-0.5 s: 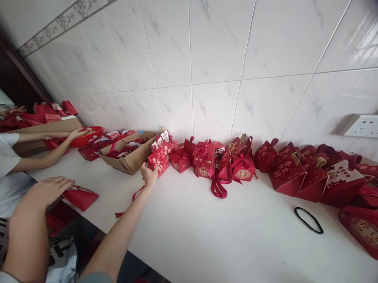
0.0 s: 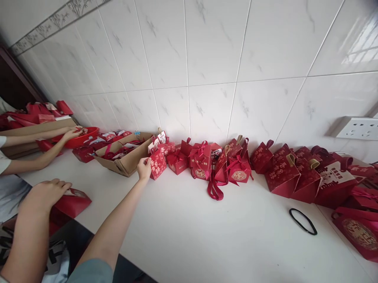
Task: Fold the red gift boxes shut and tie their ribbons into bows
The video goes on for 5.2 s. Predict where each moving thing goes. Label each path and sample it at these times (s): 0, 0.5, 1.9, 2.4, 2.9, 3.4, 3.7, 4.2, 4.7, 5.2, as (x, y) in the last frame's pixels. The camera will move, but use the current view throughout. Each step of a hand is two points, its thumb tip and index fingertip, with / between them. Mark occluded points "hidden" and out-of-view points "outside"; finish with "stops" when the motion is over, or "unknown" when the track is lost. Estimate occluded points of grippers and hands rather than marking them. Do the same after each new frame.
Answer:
red floral gift box with Chinese characters: (157, 164) (188, 187) (254, 203) (250, 208) (253, 209) (256, 207) (260, 206) (258, 207) (254, 212) (257, 214)
left hand: (149, 156)/(148, 157) (172, 161)/(171, 164) (247, 179)/(247, 193) (247, 177)/(254, 189) (249, 177)/(254, 187) (254, 180)/(258, 191) (259, 185)/(264, 193) (255, 182)/(255, 182) (256, 182)/(255, 186) (255, 183)/(254, 187)

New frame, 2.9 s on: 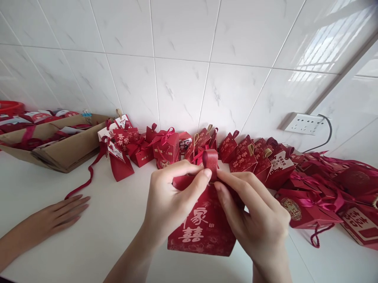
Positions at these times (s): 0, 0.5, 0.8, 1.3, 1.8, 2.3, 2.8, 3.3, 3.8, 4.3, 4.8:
red floral gift box with Chinese characters: (202, 216) (207, 213) (211, 211) (208, 213) (203, 220) (206, 222) (209, 221) (209, 222) (208, 222) (207, 221) (206, 216)
left hand: (205, 170)/(209, 183) (210, 175)/(212, 189) (215, 181)/(219, 190) (211, 177)/(211, 177) (212, 177)/(209, 183) (211, 178)/(208, 184) (214, 181)/(211, 188) (214, 181)/(211, 188) (214, 180)/(212, 187) (214, 181)/(212, 187) (211, 175)/(209, 183)
right hand: (220, 185)/(214, 175) (215, 191)/(219, 180) (219, 188)/(218, 182) (213, 194)/(211, 193) (214, 196)/(211, 197) (215, 196)/(211, 199) (220, 193)/(219, 205) (218, 195)/(215, 203) (219, 194)/(215, 203) (218, 194)/(215, 203) (214, 195)/(210, 198)

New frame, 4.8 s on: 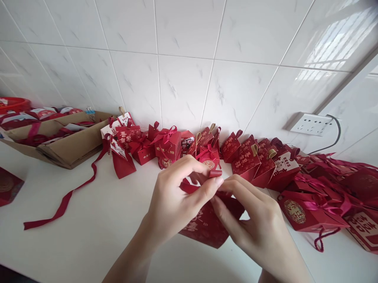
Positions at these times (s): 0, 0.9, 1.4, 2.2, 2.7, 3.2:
red floral gift box with Chinese characters: (208, 217) (211, 214) (211, 215) (208, 215) (202, 189) (205, 141)
left hand: (214, 175)/(212, 183) (215, 180)/(213, 174) (212, 180)/(207, 179) (209, 180)/(203, 181) (187, 153)/(182, 150) (216, 173)/(190, 133)
right hand: (217, 196)/(213, 198) (231, 185)/(229, 188) (232, 189)/(226, 189) (230, 189)/(224, 190) (227, 174)/(223, 175) (221, 152)/(212, 149)

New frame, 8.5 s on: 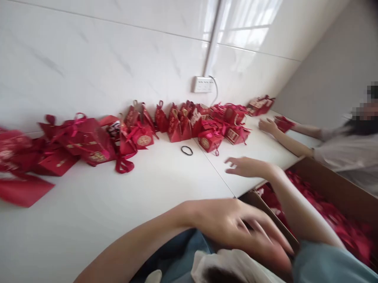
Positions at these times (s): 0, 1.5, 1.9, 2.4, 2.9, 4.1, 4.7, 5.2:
red gift box with bride and groom picture: (21, 186) (21, 186) (9, 190) (70, 152) (156, 168) (159, 150) (159, 166) (153, 177)
left hand: (280, 254)/(280, 250) (161, 168)/(163, 168) (6, 182)/outside outside (128, 142)/(142, 142) (141, 133)/(150, 134) (143, 135)/(142, 130) (134, 138)/(134, 137)

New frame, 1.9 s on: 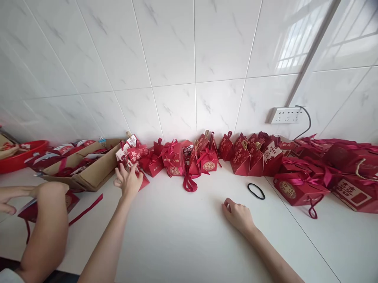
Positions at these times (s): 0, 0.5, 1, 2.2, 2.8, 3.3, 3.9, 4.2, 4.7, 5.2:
red gift box with bride and groom picture: (137, 175) (171, 163) (232, 200) (233, 180) (232, 198) (227, 208) (227, 206) (225, 203) (233, 199) (234, 198)
left hand: (140, 170)/(133, 162) (150, 157)/(150, 151) (219, 172)/(231, 174) (226, 164)/(229, 164) (226, 165)/(224, 160) (221, 168)/(221, 167) (223, 171)/(231, 164) (223, 167)/(219, 161) (224, 177)/(237, 157) (224, 177)/(236, 154)
right hand: (225, 204)/(226, 209) (224, 197)/(226, 205) (250, 165)/(244, 168) (227, 181)/(227, 160) (236, 171)/(229, 168) (231, 177)/(227, 174) (233, 179)/(231, 180) (231, 177)/(229, 178) (235, 174)/(232, 174) (240, 176)/(237, 170)

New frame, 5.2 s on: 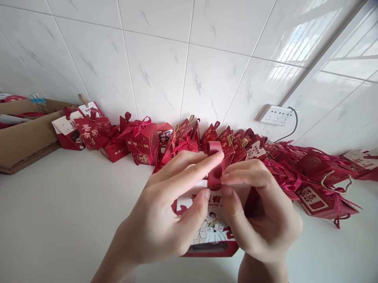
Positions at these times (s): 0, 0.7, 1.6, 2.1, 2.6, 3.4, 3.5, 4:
red gift box with bride and groom picture: (209, 219) (205, 219) (205, 224) (205, 225) (204, 224) stops
left hand: (200, 189)/(232, 155) (195, 190)/(225, 154) (195, 190)/(225, 154) (200, 191)/(221, 153) (199, 186)/(223, 153) (198, 188)/(226, 154) (199, 189)/(228, 153) (195, 184)/(225, 155)
right hand: (226, 189)/(225, 183) (221, 192)/(219, 185) (223, 190)/(219, 181) (223, 189)/(217, 176) (222, 187)/(216, 178) (221, 186)/(214, 177) (222, 186)/(216, 177) (220, 186)/(213, 176)

